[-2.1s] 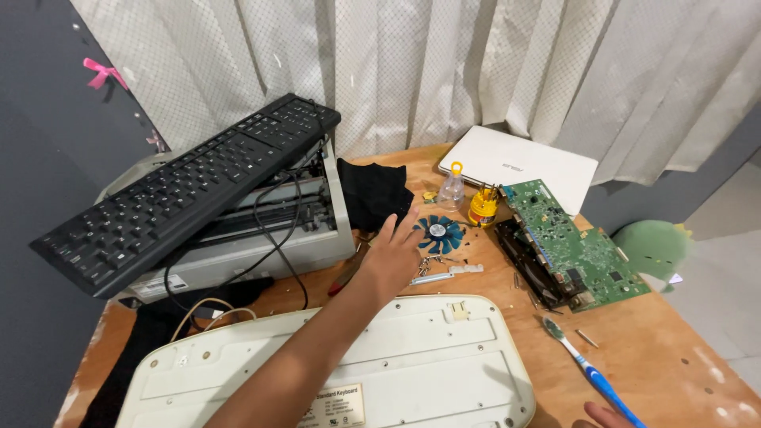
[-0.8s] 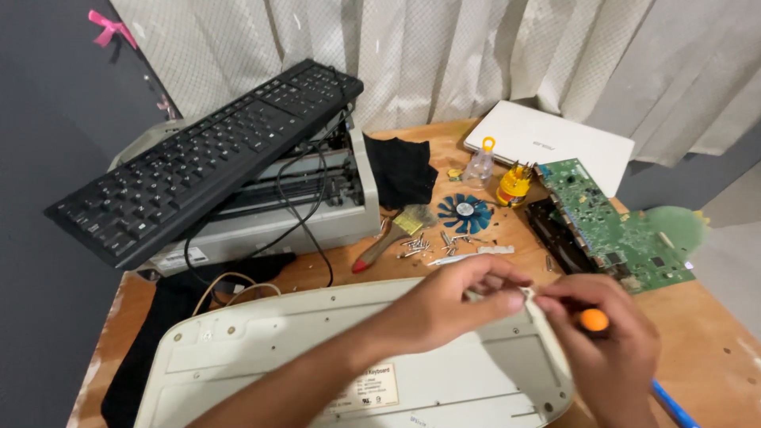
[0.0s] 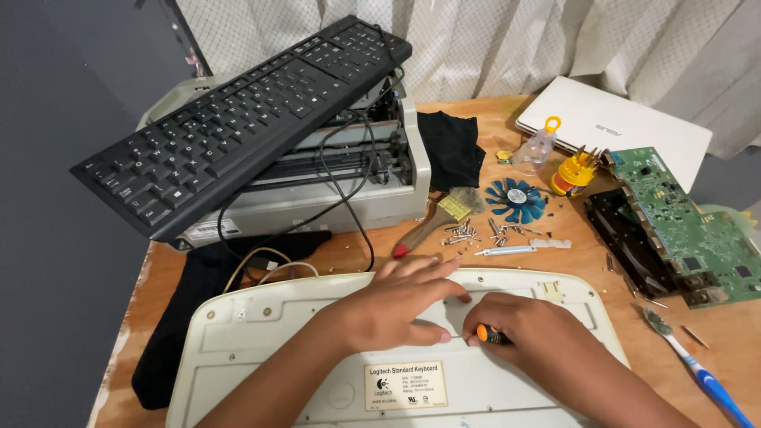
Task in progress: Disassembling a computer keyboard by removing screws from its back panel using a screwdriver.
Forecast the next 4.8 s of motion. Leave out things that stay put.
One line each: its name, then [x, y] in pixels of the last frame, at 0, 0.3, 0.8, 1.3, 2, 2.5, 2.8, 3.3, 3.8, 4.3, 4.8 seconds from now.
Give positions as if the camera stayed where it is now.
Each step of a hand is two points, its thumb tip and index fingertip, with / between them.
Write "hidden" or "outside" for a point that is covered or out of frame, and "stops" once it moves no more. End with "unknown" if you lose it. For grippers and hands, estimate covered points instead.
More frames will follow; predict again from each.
orange and black screwdriver: [490, 335] [481, 356] [492, 350] [581, 312] [516, 311] [516, 312] [516, 315] [496, 313] [487, 304] [492, 307] [494, 311]
left hand: [446, 339]/[463, 302] [444, 339]/[463, 303] [444, 339]/[464, 305] [444, 337]/[466, 302] [460, 339]/[465, 297] [461, 339]/[464, 297] [460, 339]/[465, 298] [475, 344]/[479, 313] [493, 341]/[486, 306] [496, 336]/[479, 315] [497, 341]/[490, 320]
right hand: [483, 349]/[471, 342] [494, 360]/[469, 351] [475, 352]/[472, 345] [541, 330]/[549, 309] [513, 328]/[526, 288] [514, 330]/[527, 290] [515, 332]/[524, 291] [489, 341]/[491, 286] [486, 341]/[477, 270] [515, 320]/[491, 291] [507, 323]/[479, 310]

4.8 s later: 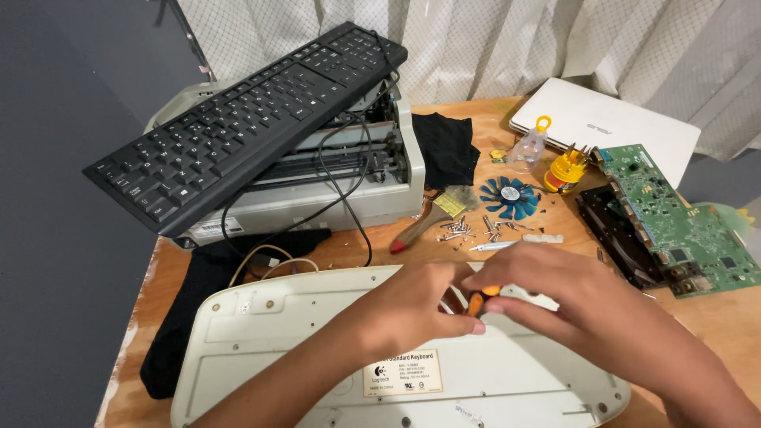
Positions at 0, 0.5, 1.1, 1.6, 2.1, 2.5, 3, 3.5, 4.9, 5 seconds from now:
orange and black screwdriver: [482, 301] [484, 308] [487, 309] [476, 303] [484, 307] [487, 304] [486, 305] [472, 310] [630, 357] [638, 360]
left hand: [486, 330]/[480, 311] [480, 333]/[480, 318] [479, 333]/[486, 322] [477, 336]/[464, 332] [483, 339]/[466, 331] [492, 339]/[470, 328] [492, 338]/[455, 336] [482, 342]/[463, 332] [471, 227]/[472, 238] [474, 228]/[474, 235]
right hand: [492, 311]/[467, 299] [500, 317]/[471, 305] [497, 325]/[459, 306] [468, 326]/[510, 320] [482, 314]/[509, 308] [480, 315]/[493, 308] [471, 320]/[501, 294] [473, 336]/[476, 304] unknown

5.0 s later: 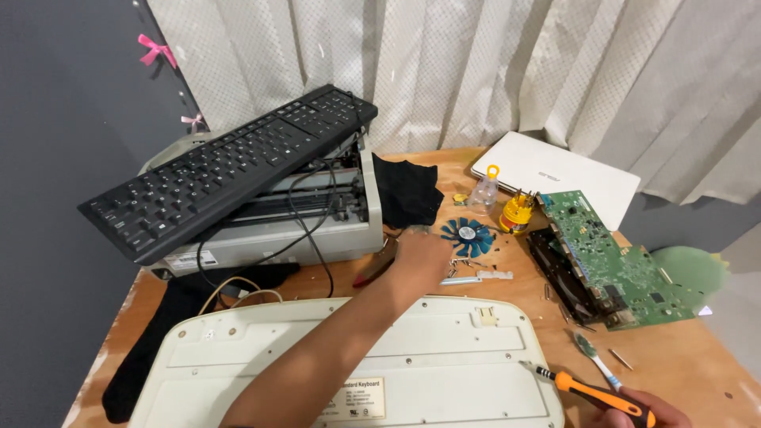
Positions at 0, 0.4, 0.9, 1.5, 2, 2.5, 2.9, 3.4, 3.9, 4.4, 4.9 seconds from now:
orange and black screwdriver: [587, 392] [647, 405] [639, 411] [642, 412] [649, 413] [647, 423] [631, 401] [624, 400] [610, 390] [590, 369] [585, 367]
white Logitech keyboard: [350, 370] [350, 370] [350, 370] [356, 348] [354, 338] [355, 338] [365, 336] stops
left hand: [437, 264]/[437, 271] [480, 282]/[477, 277] [531, 427]/outside [548, 362]/[553, 365] [543, 362]/[543, 368] [544, 371]/[547, 373] [540, 374]/[541, 375] [538, 372]/[543, 374] [537, 372]/[542, 370] [540, 375]/[545, 377] [544, 372]/[551, 373]
right hand: [612, 404]/[622, 388] outside/[693, 414] outside/[691, 423] outside/[695, 424] outside/[697, 425] outside [666, 411]/[674, 397] [655, 408]/[663, 396] [622, 399]/[637, 378] [599, 381]/[609, 356] [591, 381]/[600, 353]

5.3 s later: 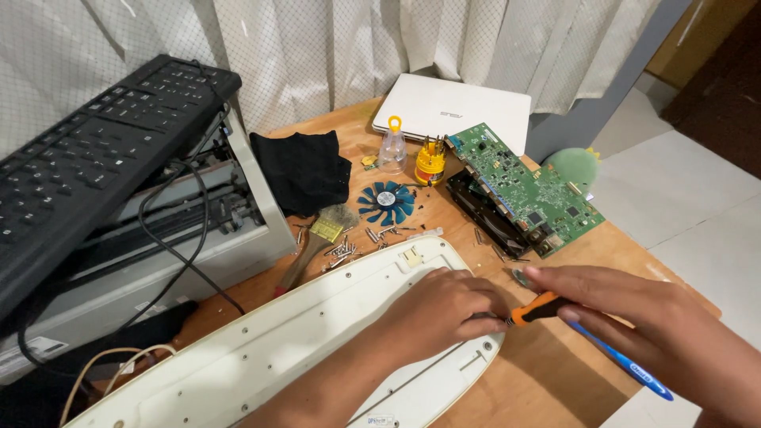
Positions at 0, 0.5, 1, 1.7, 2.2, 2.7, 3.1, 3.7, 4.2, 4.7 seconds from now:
orange and black screwdriver: [537, 309] [537, 304] [523, 301] [523, 303] [526, 307] stops
left hand: [504, 329]/[506, 320] [502, 328]/[508, 320] [506, 328]/[506, 322] [504, 329]/[500, 324] [504, 327]/[507, 320] [505, 330]/[506, 325] [503, 330]/[498, 326] [501, 329]/[502, 323] [496, 328]/[489, 328] [501, 327]/[494, 327]
right hand: [564, 320]/[526, 271] [553, 315]/[515, 273] [548, 305]/[516, 272] [534, 311]/[525, 278] [530, 316]/[552, 304] [527, 317]/[556, 310] [552, 322]/[533, 301] [554, 311]/[547, 304] [547, 317]/[533, 303] [549, 316]/[528, 286]

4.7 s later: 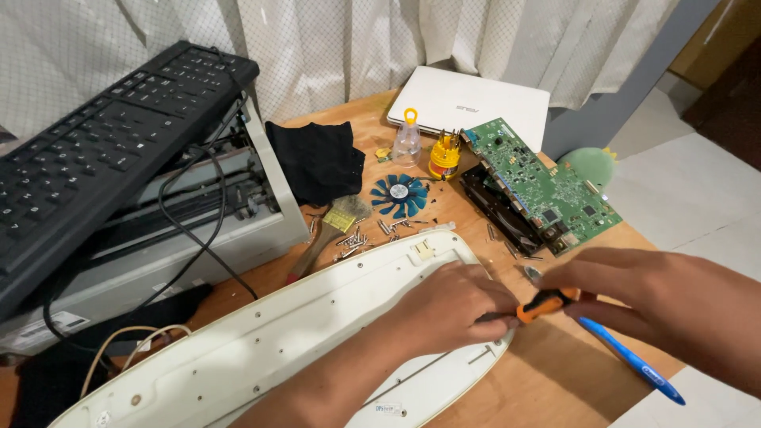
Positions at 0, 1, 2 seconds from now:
right hand: [563, 314]/[542, 284] [544, 321]/[538, 285] [549, 326]/[561, 309]

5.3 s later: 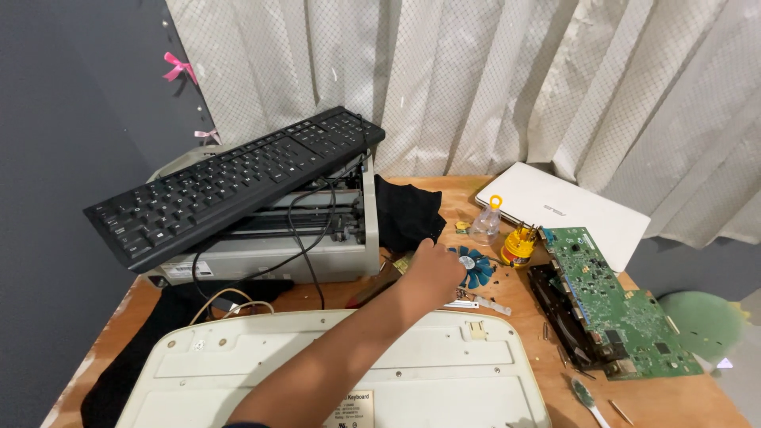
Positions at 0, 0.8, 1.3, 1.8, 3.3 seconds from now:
left hand: [454, 293]/[452, 278] [385, 363]/[390, 359] outside outside outside

